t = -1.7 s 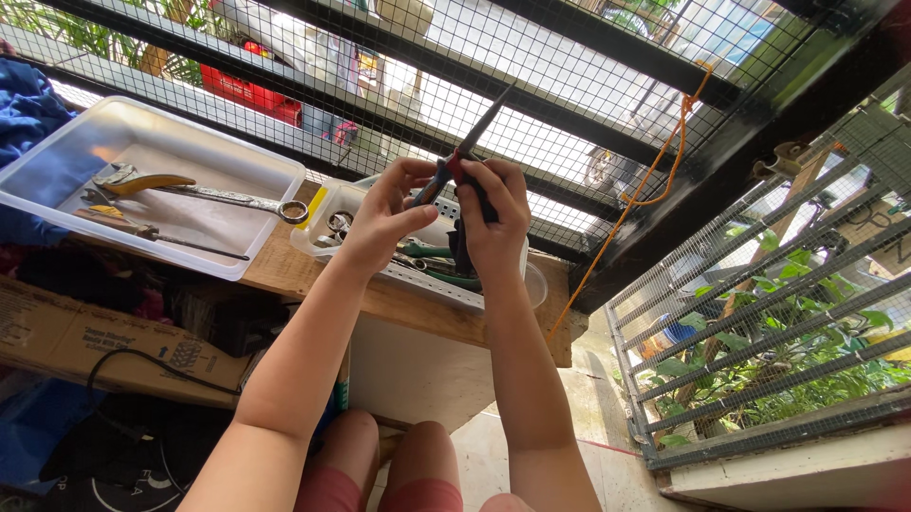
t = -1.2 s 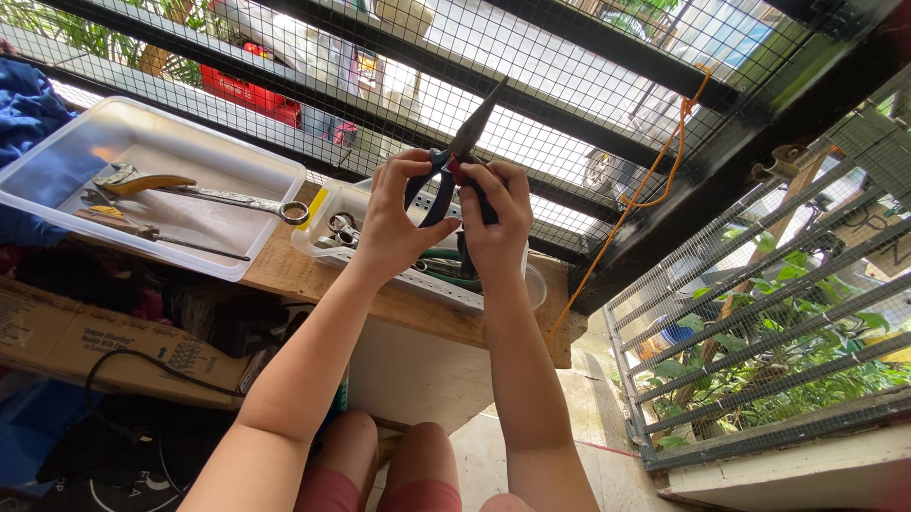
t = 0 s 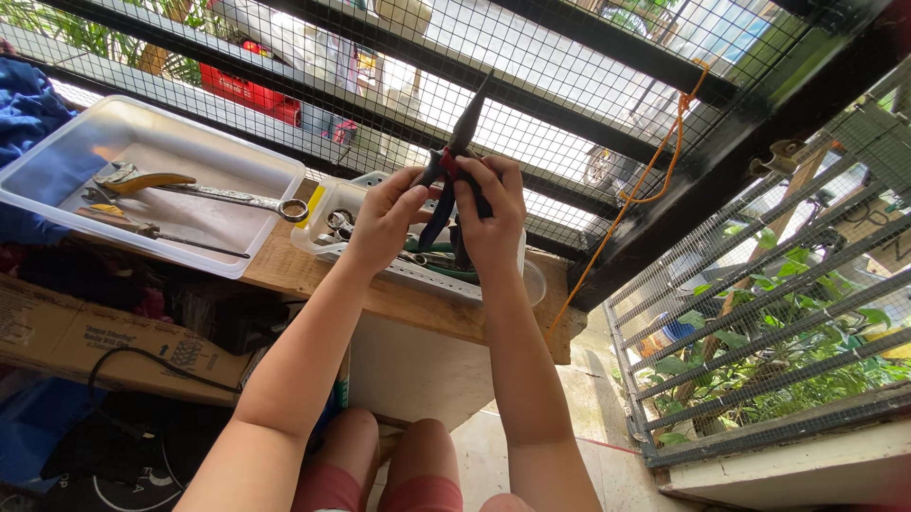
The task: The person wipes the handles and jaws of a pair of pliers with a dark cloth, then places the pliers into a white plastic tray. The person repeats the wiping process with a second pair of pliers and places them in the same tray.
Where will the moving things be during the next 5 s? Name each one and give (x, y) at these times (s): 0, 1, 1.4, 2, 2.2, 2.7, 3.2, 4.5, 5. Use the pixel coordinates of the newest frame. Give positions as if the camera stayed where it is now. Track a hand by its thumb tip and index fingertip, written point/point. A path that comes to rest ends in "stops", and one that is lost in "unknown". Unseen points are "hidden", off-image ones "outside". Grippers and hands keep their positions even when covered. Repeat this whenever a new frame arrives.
blue-handled needle-nose pliers: (448, 154) (447, 156) (444, 154) (468, 155) (466, 157) (454, 151) (462, 161) (447, 151) (449, 148)
dark cloth with red patch: (467, 208) (463, 227) (465, 213) (473, 214) (469, 216) (473, 208) (469, 196) (460, 206) (462, 208)
left hand: (422, 187)/(440, 175) (411, 173)/(437, 168) (415, 176)/(431, 168) (424, 194)/(445, 161) (433, 201)/(447, 163) (453, 217)/(429, 150) (447, 214)/(430, 160) (444, 212)/(429, 161) (451, 238)/(436, 161)
right hand: (459, 183)/(462, 159) (464, 186)/(460, 165) (461, 182)/(464, 161) (479, 177)/(485, 157) (475, 180)/(480, 161) (465, 183)/(470, 159) (452, 185)/(455, 165) stops

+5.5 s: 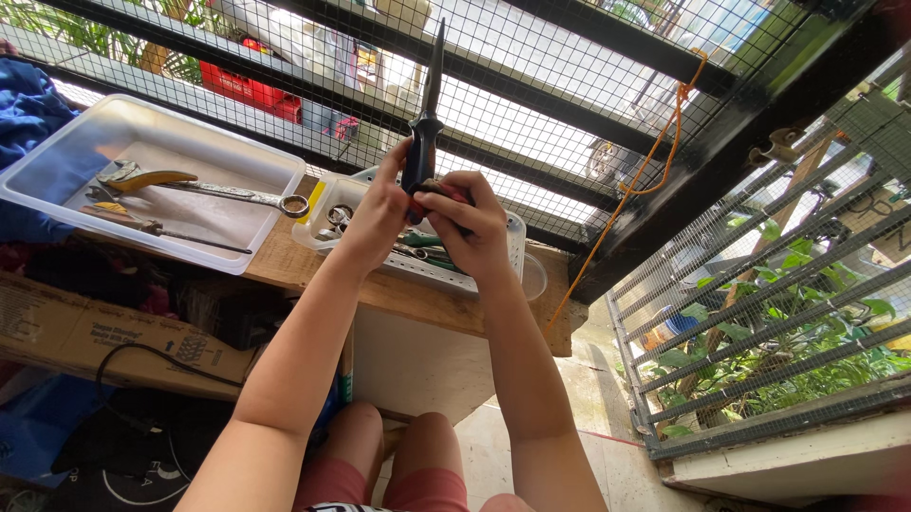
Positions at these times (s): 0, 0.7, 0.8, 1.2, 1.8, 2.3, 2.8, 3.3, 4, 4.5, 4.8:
blue-handled needle-nose pliers: (426, 125) (436, 139) (447, 146) (446, 147) (424, 137) (401, 130) (351, 127) (361, 122) (421, 140) (432, 151) (436, 152)
dark cloth with red patch: (443, 195) (453, 209) (456, 209) (452, 208) (431, 205) (428, 210) (452, 204) (452, 205) (444, 197) (447, 192) (453, 187)
left hand: (388, 193)/(415, 140) (440, 208)/(425, 150) (442, 206)/(436, 162) (421, 185)/(447, 183) (386, 165)/(432, 168) (376, 161)/(414, 151) (352, 154)/(369, 124) (358, 139)/(386, 118) (410, 153)/(431, 173) (418, 162)/(435, 166) (421, 160)/(437, 168)
right hand: (428, 212)/(422, 196) (443, 197)/(437, 177) (447, 191)/(446, 168) (438, 197)/(433, 177) (415, 226)/(407, 205) (415, 228)/(406, 207) (438, 197)/(429, 179) (436, 200)/(432, 188) (431, 199)/(424, 182) (430, 197)/(427, 181) (439, 191)/(435, 173)

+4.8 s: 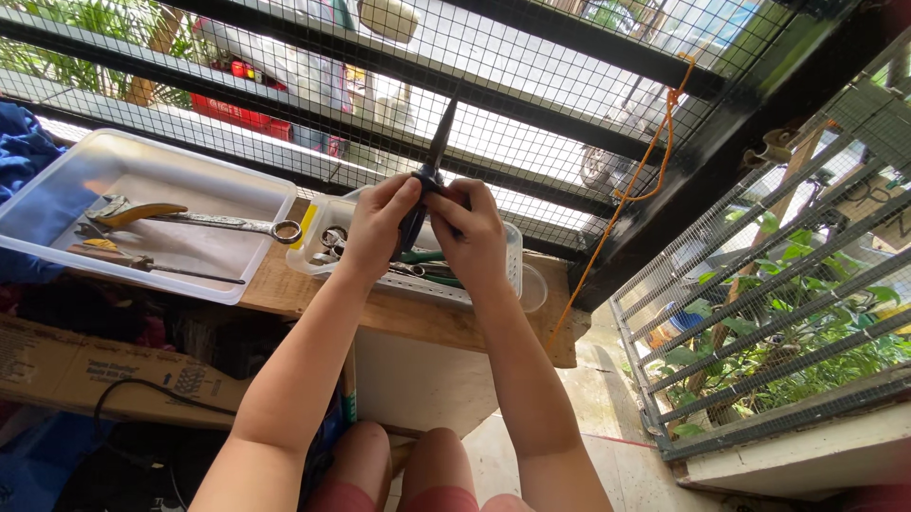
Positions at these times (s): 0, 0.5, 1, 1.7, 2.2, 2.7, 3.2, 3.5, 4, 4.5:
blue-handled needle-nose pliers: (428, 174) (431, 173) (382, 160) (402, 170) (394, 167) (415, 177) (410, 178) (392, 167) (382, 162) (383, 164)
dark cloth with red patch: (447, 208) (453, 210) (431, 228) (447, 223) (443, 251) (454, 204) (443, 208) (462, 212) (460, 235) (458, 235)
left hand: (414, 183)/(430, 188) (431, 199)/(436, 194) (390, 174)/(405, 166) (394, 179)/(410, 185) (377, 168)/(402, 186) (405, 183)/(420, 189) (397, 178)/(413, 188) (388, 172)/(400, 177) (389, 174)/(390, 160) (385, 173)/(384, 156)
right hand: (433, 212)/(428, 195) (434, 209)/(434, 194) (419, 237)/(410, 223) (439, 210)/(436, 191) (428, 232)/(422, 219) (450, 205)/(448, 189) (440, 205)/(432, 188) (462, 198)/(458, 180) (451, 197)/(448, 183) (449, 201)/(443, 187)

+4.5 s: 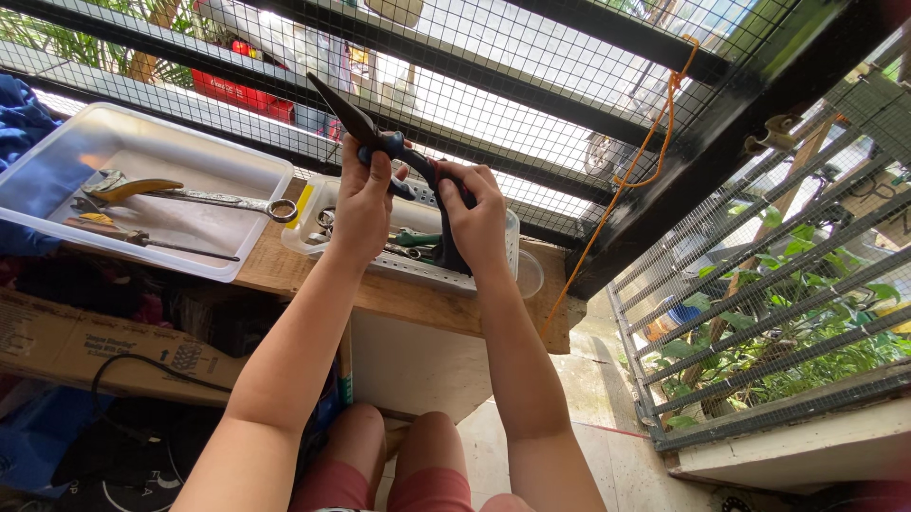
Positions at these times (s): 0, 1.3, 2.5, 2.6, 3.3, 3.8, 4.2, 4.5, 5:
blue-handled needle-nose pliers: (376, 141) (331, 150) (138, 197) (137, 195) (190, 190) (176, 193) stops
dark cloth with red patch: (453, 216) (448, 216) (215, 211) (213, 209) (391, 212) (440, 255) (437, 251) (429, 243) (467, 231)
green-handled combination pliers: (410, 243) (410, 243) (410, 243) (410, 243) (410, 243) (410, 243) (410, 243) (410, 243) (429, 179)
left hand: (378, 151)/(378, 134) (343, 142)/(374, 135) (147, 170)/(212, 169) (152, 172)/(211, 172) (221, 184)/(250, 173) (319, 227)/(290, 186) (419, 201)/(433, 194) (376, 175)/(377, 161) (395, 171)/(415, 176)
right hand: (444, 181)/(438, 167) (449, 169)/(449, 158) (221, 222)/(222, 198) (219, 221)/(218, 197) (358, 173)/(363, 154) (428, 264)/(426, 228) (442, 263)/(435, 244) (437, 251)/(440, 241) (447, 208)/(456, 190)

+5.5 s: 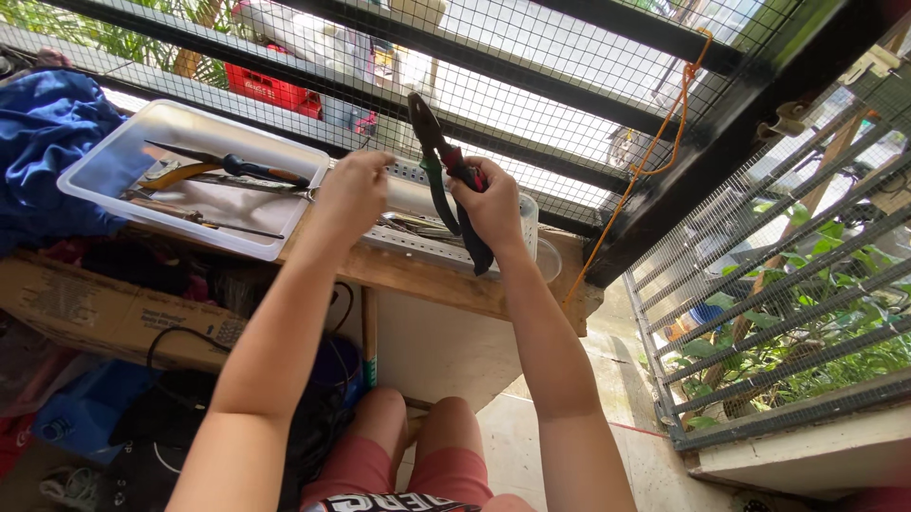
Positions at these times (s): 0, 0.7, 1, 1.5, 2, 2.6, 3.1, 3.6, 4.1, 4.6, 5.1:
blue-handled needle-nose pliers: (228, 164) (247, 164) (241, 173) stops
dark cloth with red patch: (471, 220) (409, 209) (426, 208) (478, 205) (479, 178) (494, 159) (492, 169) (505, 171) (503, 161) stops
green-handled combination pliers: (436, 156) (356, 152) (376, 147) (441, 122) (435, 121) (453, 144) (467, 154) (474, 148) (464, 140) stops
left hand: (387, 171)/(395, 160) (254, 169)/(269, 158) (292, 132)/(299, 124) (448, 135)/(464, 131) (438, 133)/(446, 133) (460, 148)/(461, 154) (459, 163)/(468, 168) (479, 183)/(463, 140) (456, 173)/(447, 124) stops
right hand: (447, 180)/(456, 168) (379, 175)/(383, 158) (397, 175)/(405, 158) (464, 155)/(473, 132) (470, 146)/(468, 119) (493, 144)/(510, 125) (489, 148)/(490, 127) (506, 150)/(506, 136) (494, 149)/(488, 132) (502, 147)/(500, 128) (508, 144)/(507, 125)

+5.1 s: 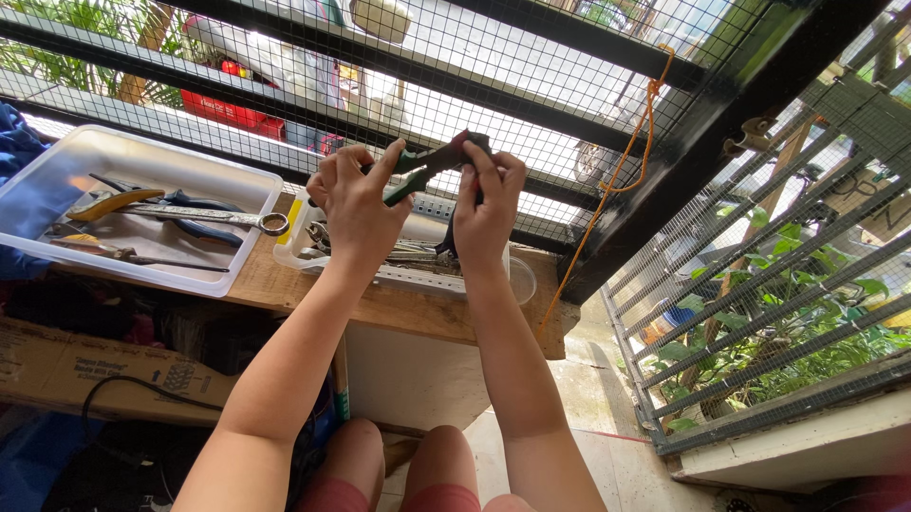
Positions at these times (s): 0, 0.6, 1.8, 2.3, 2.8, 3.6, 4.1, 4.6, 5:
dark cloth with red patch: (464, 182) (458, 195) (453, 202) (462, 198) (452, 200) (461, 199) (458, 199) (463, 196) (463, 192)
green-handled combination pliers: (417, 166) (423, 163) (433, 175) (432, 186) (428, 178) (425, 166) stops
left hand: (408, 198)/(402, 147) (419, 197)/(396, 148) (430, 199)/(421, 201) (435, 207)/(428, 194) (436, 205)/(423, 167) (418, 199)/(408, 147) (412, 196)/(410, 145) (410, 195)/(409, 144) (404, 196)/(414, 143)
right hand: (466, 167)/(463, 148) (460, 169)/(460, 147) (454, 174)/(459, 153) (475, 172)/(481, 153) (449, 181)/(447, 167) (461, 171)/(460, 155) (451, 177)/(447, 163) (458, 175)/(457, 159) (459, 177)/(457, 158)

